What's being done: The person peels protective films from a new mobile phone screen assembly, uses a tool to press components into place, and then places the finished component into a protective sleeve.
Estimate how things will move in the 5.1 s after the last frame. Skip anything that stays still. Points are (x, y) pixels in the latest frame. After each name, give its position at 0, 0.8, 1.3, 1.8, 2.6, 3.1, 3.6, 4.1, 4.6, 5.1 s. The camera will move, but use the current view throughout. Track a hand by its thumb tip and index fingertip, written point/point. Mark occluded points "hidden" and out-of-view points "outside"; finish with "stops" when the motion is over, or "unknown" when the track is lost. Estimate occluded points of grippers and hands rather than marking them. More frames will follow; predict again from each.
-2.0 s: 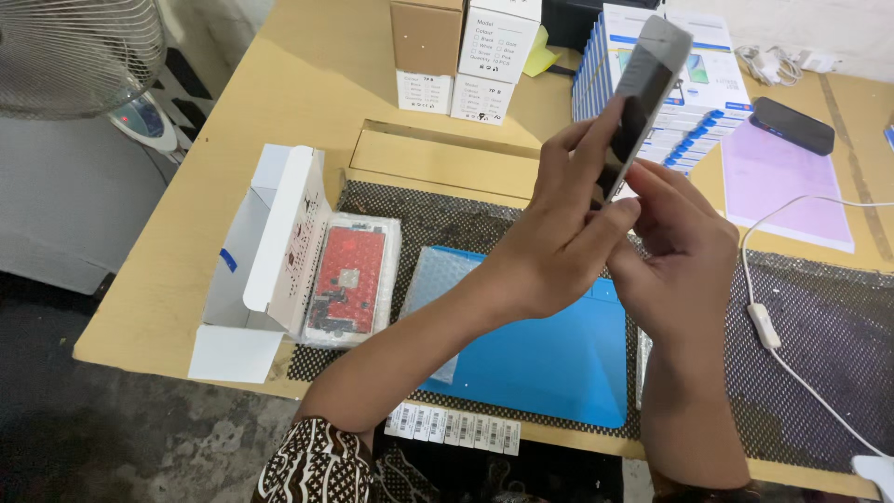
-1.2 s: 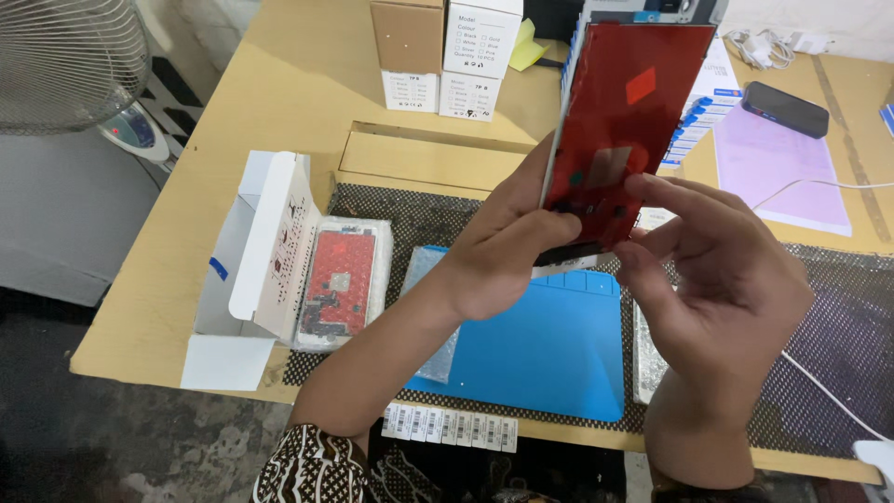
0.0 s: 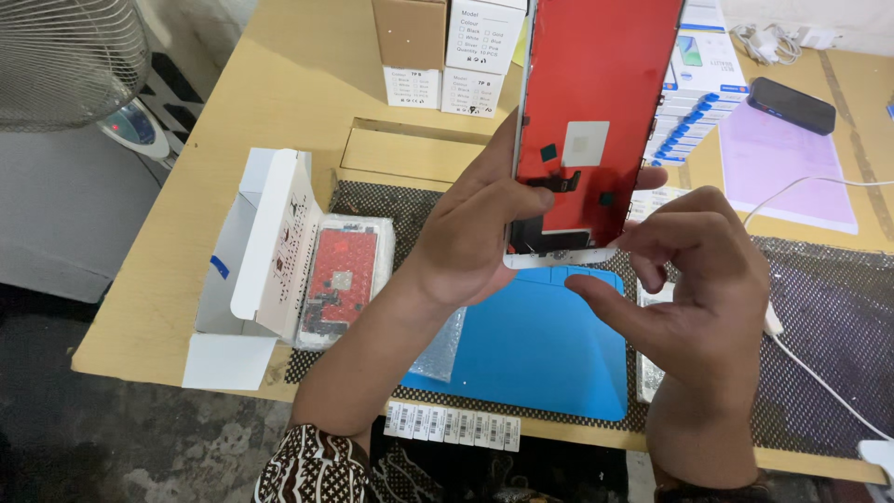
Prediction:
white phone screen assembly with red backing film: (590, 119) (663, 229) (659, 222) (627, 125) (441, 193) (461, 235) (536, 188) (586, 164) (632, 162) (625, 140)
white barcode sticker: (511, 433) (511, 433) (511, 433) (511, 433) (511, 433) (511, 433) (506, 426) (663, 372) (661, 202) (629, 168)
left hand: (549, 199)/(590, 108) (580, 288)/(673, 238) (582, 281)/(671, 231) (606, 194)/(626, 155) (412, 220)/(460, 155) (429, 250)/(492, 218) (465, 236)/(524, 216) (528, 221)/(584, 210) (591, 213)/(620, 193) (590, 191)/(628, 153)
right hand: (571, 288)/(640, 251) (707, 207)/(760, 185) (714, 194)/(737, 197) (590, 226)/(595, 230) (560, 463)/(536, 419) (545, 502)/(515, 449) (542, 458)/(516, 444) (701, 441)/(710, 403) (652, 223)/(716, 208) (620, 181)/(674, 164)

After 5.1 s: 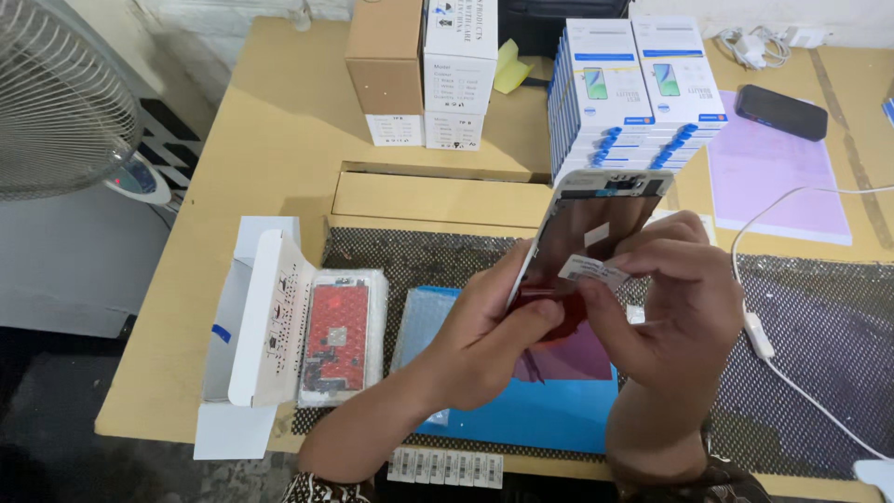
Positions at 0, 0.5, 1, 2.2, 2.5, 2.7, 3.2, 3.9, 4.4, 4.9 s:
white phone screen assembly with red backing film: (587, 251) (593, 254) (603, 271) (663, 390) (674, 396) (675, 391) (629, 321) (594, 290) (611, 303) (612, 312)
white barcode sticker: (594, 272) (600, 277) (609, 284) (671, 409) (684, 413) (684, 405) (633, 342) (595, 313) (605, 327) (607, 337)
black and clear pen: (701, 389) (701, 389) (701, 389) (701, 389) (717, 393) (715, 384) (800, 466) (769, 445) (761, 437) (759, 441)
left hand: (555, 303)/(591, 259) (565, 310)/(591, 278) (573, 331)/(601, 279) (621, 439)/(667, 401) (639, 439)/(676, 424) (638, 429)/(675, 411) (579, 371)/(620, 340) (540, 353)/(575, 310) (556, 369)/(600, 312) (560, 378)/(600, 328)
right hand: (588, 281)/(635, 271) (585, 288)/(636, 274) (595, 292)/(666, 273) outside (715, 434)/(720, 429) (710, 437)/(718, 432) (711, 446)/(732, 447) (641, 381)/(675, 370) (631, 378)/(675, 366) (627, 385)/(674, 368)

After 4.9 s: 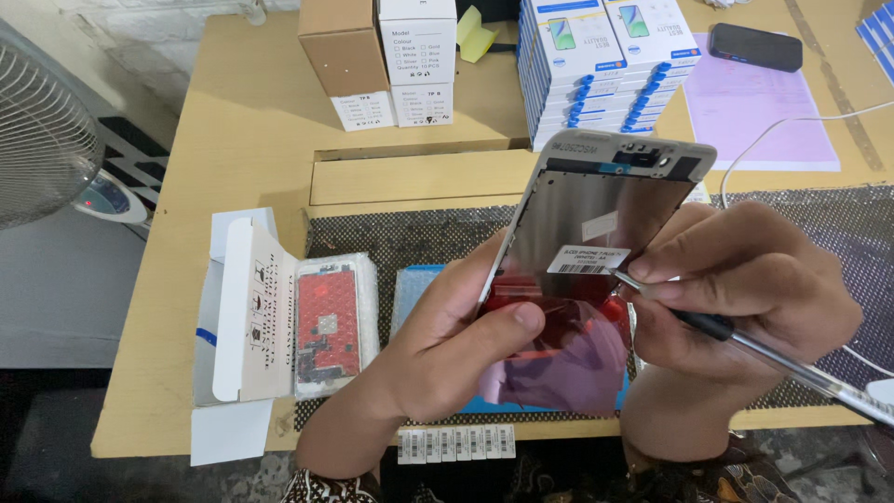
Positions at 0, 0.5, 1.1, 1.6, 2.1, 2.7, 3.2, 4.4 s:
white phone screen assembly with red backing film: (590, 235) (594, 232) (601, 242) (600, 242) (602, 241) (600, 249) (564, 268) (443, 394)
black and clear pen: (761, 349) (763, 344) (772, 351) (775, 347) (779, 349) (795, 346) (831, 289) (708, 346)
left hand: (541, 312)/(580, 258) (546, 315)/(583, 266) (549, 325)/(584, 277) (551, 326)/(587, 274) (554, 325)/(591, 265) (553, 329)/(586, 286) (477, 344)/(575, 234) (465, 454)/(457, 382)
right hand: (617, 316)/(664, 287) (628, 317)/(674, 298) (639, 324)/(678, 304) (642, 321)/(676, 300) (635, 304)/(677, 308) (660, 320)/(697, 313) (691, 348)/(722, 343) (740, 360)/(732, 351)

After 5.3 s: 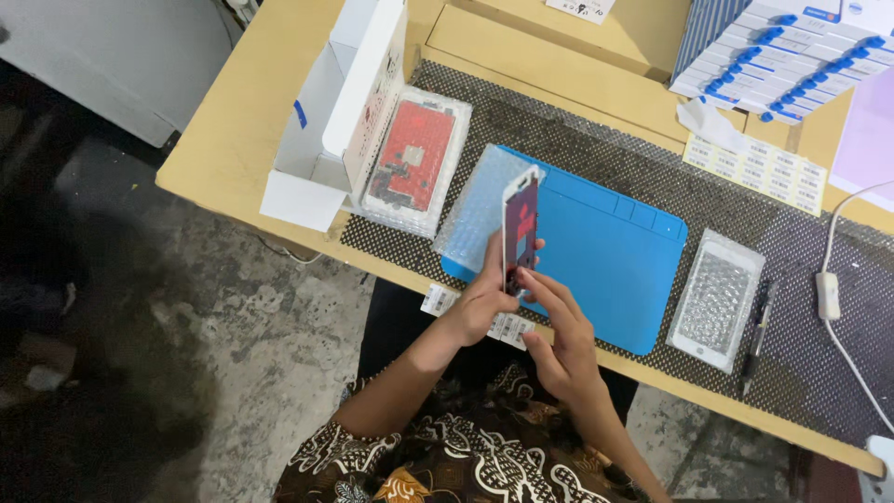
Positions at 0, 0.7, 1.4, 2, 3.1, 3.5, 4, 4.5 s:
white phone screen assembly with red backing film: (521, 233) (575, 277) (652, 282) (704, 258) (656, 240) (616, 274) (616, 294) (568, 285)
bubble wrap sleeve: (478, 210) (478, 210) (520, 254) (529, 255) (556, 269) (549, 281) (570, 294) (542, 336)
left hand: (515, 312)/(525, 232) (550, 296)/(573, 267) (492, 321)/(535, 278) (511, 296)/(521, 223) (533, 312)/(547, 221) (599, 325)/(558, 228) (617, 356)/(578, 248) (539, 305)/(611, 319)
right hand: (528, 333)/(524, 280) (565, 315)/(569, 281) (644, 322)/(673, 280) (689, 306)/(725, 256) (649, 299)/(657, 263) (617, 316)/(624, 303) (590, 363)/(598, 306) (616, 306)/(612, 296)

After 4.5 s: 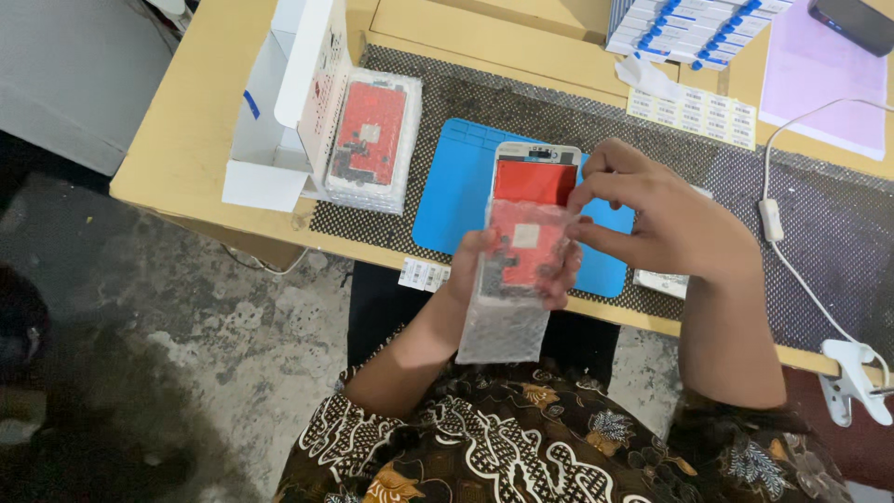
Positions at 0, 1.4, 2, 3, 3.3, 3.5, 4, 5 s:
white phone screen assembly with red backing film: (528, 224) (549, 254) (545, 287) (528, 274) (526, 274) (530, 271) (523, 293) (526, 314)
bubble wrap sleeve: (514, 282) (526, 301) (534, 295) (521, 284) (518, 285) (522, 281) (516, 297) (521, 315)
left hand: (504, 246)/(572, 249) (527, 250)/(584, 275) (533, 268)/(569, 267) (496, 226)/(581, 251) (490, 231)/(590, 258) (491, 237)/(590, 250) (502, 253)/(591, 276) (517, 272)/(583, 280)
right hand: (575, 236)/(570, 228) (541, 275)/(552, 269) (546, 249)/(557, 241) (581, 244)/(581, 222) (583, 264)/(592, 253) (584, 260)/(597, 248) (598, 254)/(591, 255) (563, 277)/(551, 266)

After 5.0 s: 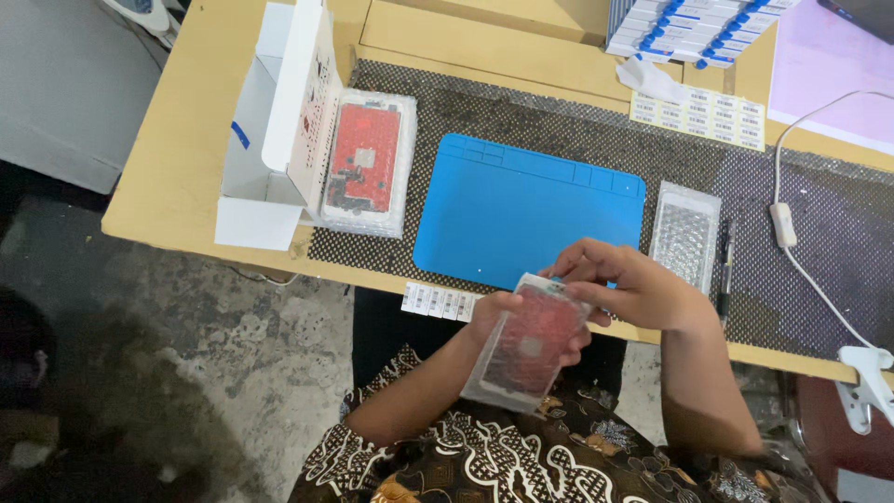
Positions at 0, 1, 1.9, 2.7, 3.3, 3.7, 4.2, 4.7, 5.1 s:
white phone screen assembly with red backing film: (534, 340) (533, 325) (527, 299) (542, 283) (551, 267) (544, 278) (557, 257) (535, 274) (543, 307)
bubble wrap sleeve: (528, 345) (530, 332) (524, 302) (536, 286) (537, 274) (537, 282) (543, 269) (533, 274) (542, 307)
left hand: (522, 298)/(591, 304) (503, 355)/(578, 335) (492, 299)/(561, 306) (514, 278)/(566, 295) (512, 271)/(565, 290) (519, 269)/(572, 287) (516, 263)/(564, 269) (517, 248)/(575, 262) (529, 288)/(605, 291)
right hand: (571, 298)/(557, 288) (592, 293)/(614, 284) (596, 244)/(602, 240) (614, 247)/(597, 229) (628, 226)/(639, 213) (608, 249)/(603, 252) (615, 218)/(605, 208) (597, 240)/(583, 238) (589, 267)/(573, 248)

